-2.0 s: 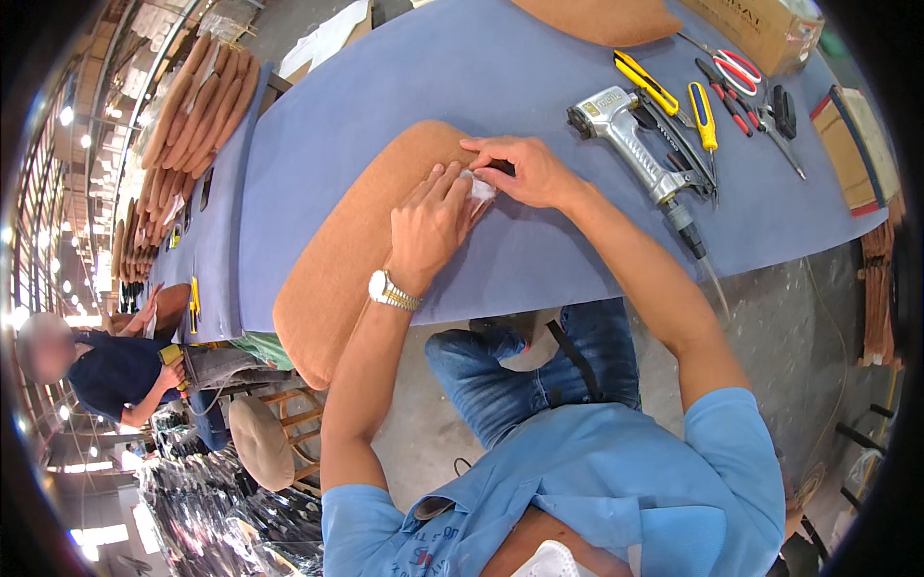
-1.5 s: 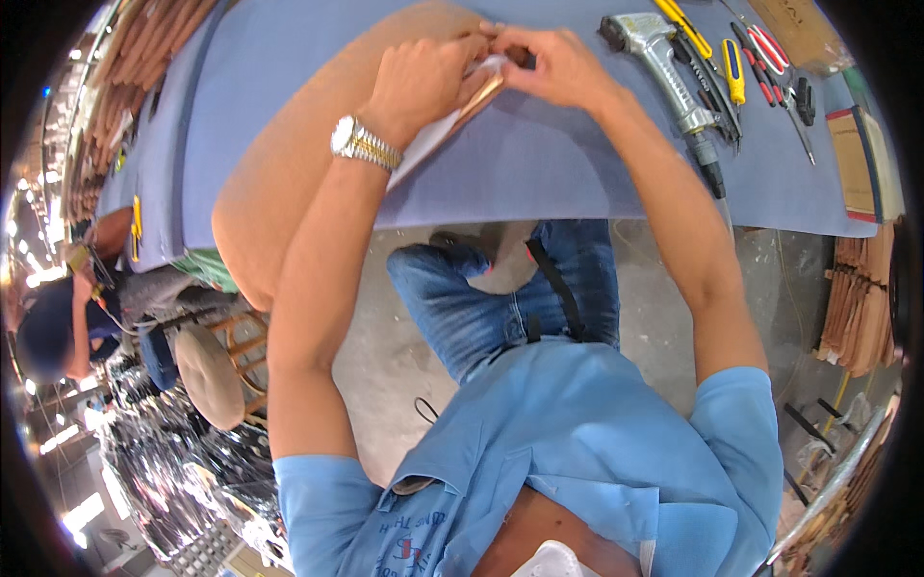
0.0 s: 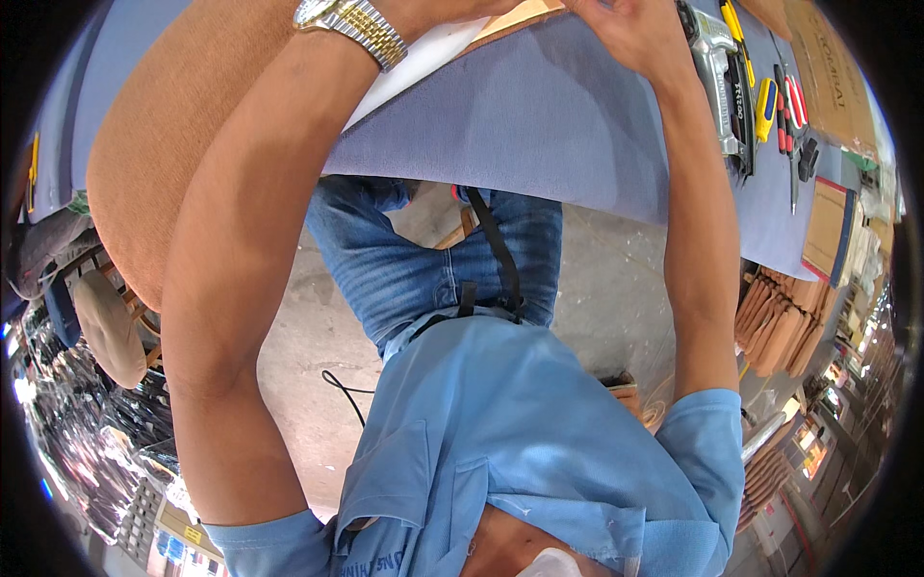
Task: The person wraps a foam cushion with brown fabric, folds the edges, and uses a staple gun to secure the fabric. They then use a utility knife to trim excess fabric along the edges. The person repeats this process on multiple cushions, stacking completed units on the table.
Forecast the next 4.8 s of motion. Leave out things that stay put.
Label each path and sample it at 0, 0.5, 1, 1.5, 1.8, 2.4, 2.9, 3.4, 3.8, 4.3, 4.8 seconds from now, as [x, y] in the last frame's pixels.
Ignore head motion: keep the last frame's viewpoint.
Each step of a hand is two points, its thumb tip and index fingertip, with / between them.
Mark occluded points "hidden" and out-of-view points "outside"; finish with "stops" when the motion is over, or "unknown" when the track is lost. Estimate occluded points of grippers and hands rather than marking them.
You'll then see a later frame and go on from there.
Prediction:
brown fabric-covered cushion with white lining: [238, 94] [234, 101] [255, 114] [262, 79] [229, 30] outside outside hidden hidden outside outside
yellow utility knife: [733, 26] [733, 26] [733, 26] [733, 26] [733, 26] [733, 26] [733, 26] [711, 24] [740, 46] hidden [307, 58]
left hand: outside outside [320, 21]/outside [155, 184]/[143, 154] [86, 154]/[103, 115] [111, 151]/[200, 130] [104, 180]/[77, 160] [198, 169]/[112, 111] [226, 186]/[124, 118] [260, 171]/[160, 113] [266, 182]/[161, 128]
right hand: outside outside [541, 234]/[552, 241] [424, 238]/[386, 198] [192, 172]/[92, 162] unknown

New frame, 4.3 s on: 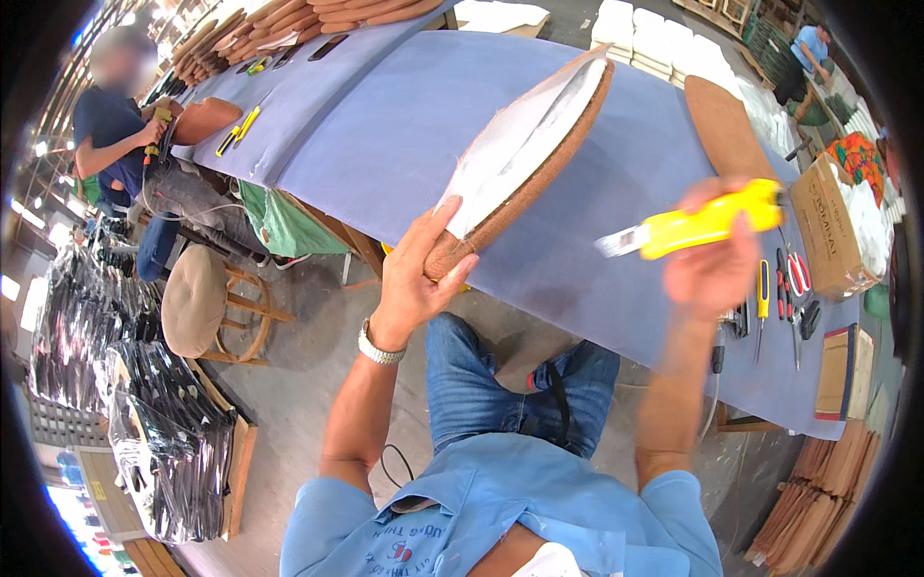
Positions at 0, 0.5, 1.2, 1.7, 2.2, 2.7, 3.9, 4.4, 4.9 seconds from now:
yellow utility knife: [700, 224] [550, 218] [553, 233] [549, 228] [556, 225] [556, 229] [562, 220] stops
left hand: [472, 257]/[455, 199] [468, 265]/[453, 205] [475, 273]/[460, 213] [474, 275]/[458, 215] [478, 275]/[468, 219] [475, 273]/[465, 218] [476, 275]/[466, 222] [475, 269]/[470, 214] [474, 272]/[452, 208]
right hand: [741, 206]/[732, 177] [550, 180]/[571, 183] [550, 200]/[564, 202] [545, 198]/[555, 193] [551, 196]/[559, 192] [551, 198]/[563, 194] [557, 188]/[569, 186] [563, 188]/[580, 185] [556, 192]/[580, 189]

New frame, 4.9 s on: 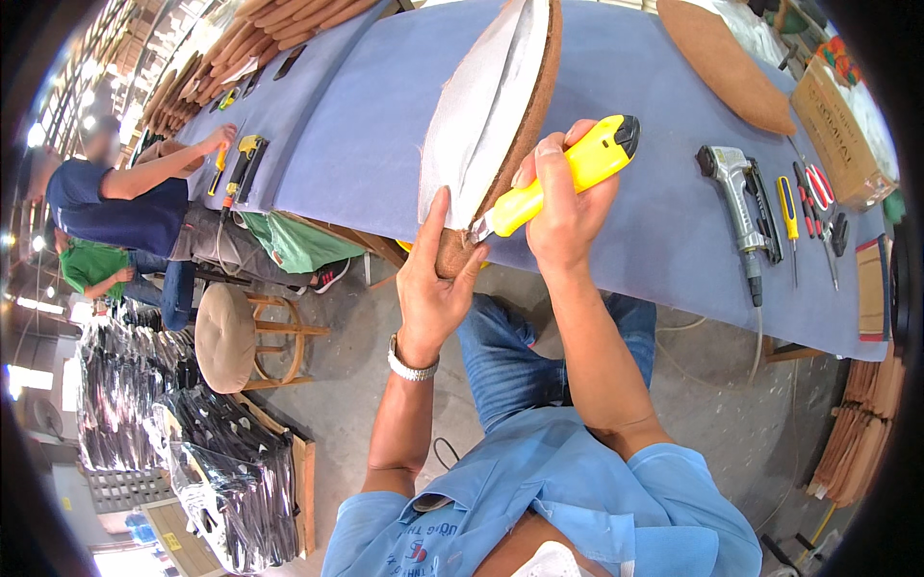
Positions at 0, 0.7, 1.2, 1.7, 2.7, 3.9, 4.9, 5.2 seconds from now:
brown fabric-covered cushion with white lining: [494, 115] [522, 146] [445, 119] [430, 119] [474, 174] [469, 193] [472, 186] [483, 189]
yellow utility knife: [560, 177] [797, 195] [769, 202] stops
left hand: [480, 248]/[439, 189] [482, 253]/[468, 191] [373, 186]/[353, 156] [336, 162]/[347, 142] [407, 235]/[379, 213] [388, 231]/[383, 225] [381, 234]/[377, 229] [377, 228]/[365, 219]
right hand: [540, 146]/[565, 137] [779, 181]/[803, 181] [452, 142]/[407, 100] [358, 143]/[352, 137] [403, 224]/[402, 213] [399, 225]/[381, 219] [377, 225]/[378, 221] [383, 224]/[390, 219]

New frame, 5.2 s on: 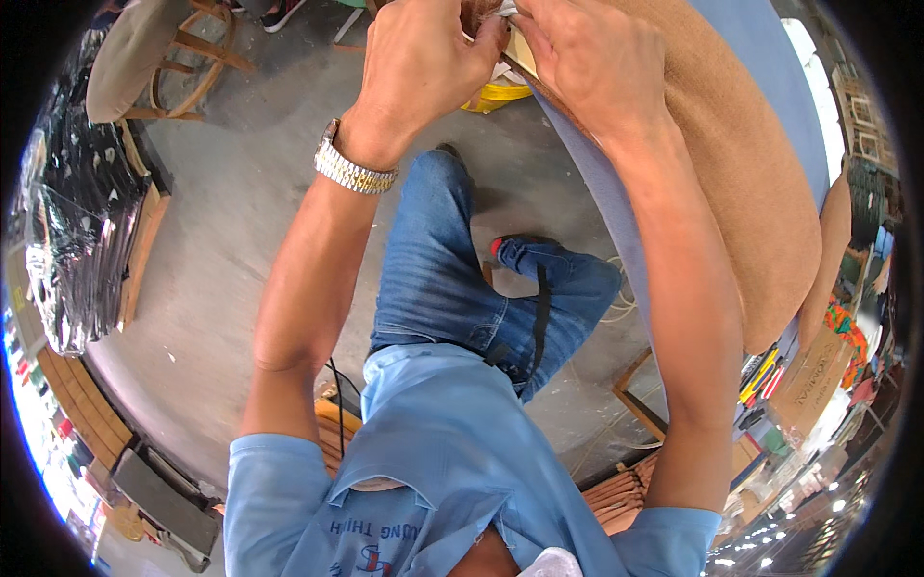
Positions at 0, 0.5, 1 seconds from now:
brown fabric-covered cushion with white lining: [707, 159] [703, 143] [699, 128]

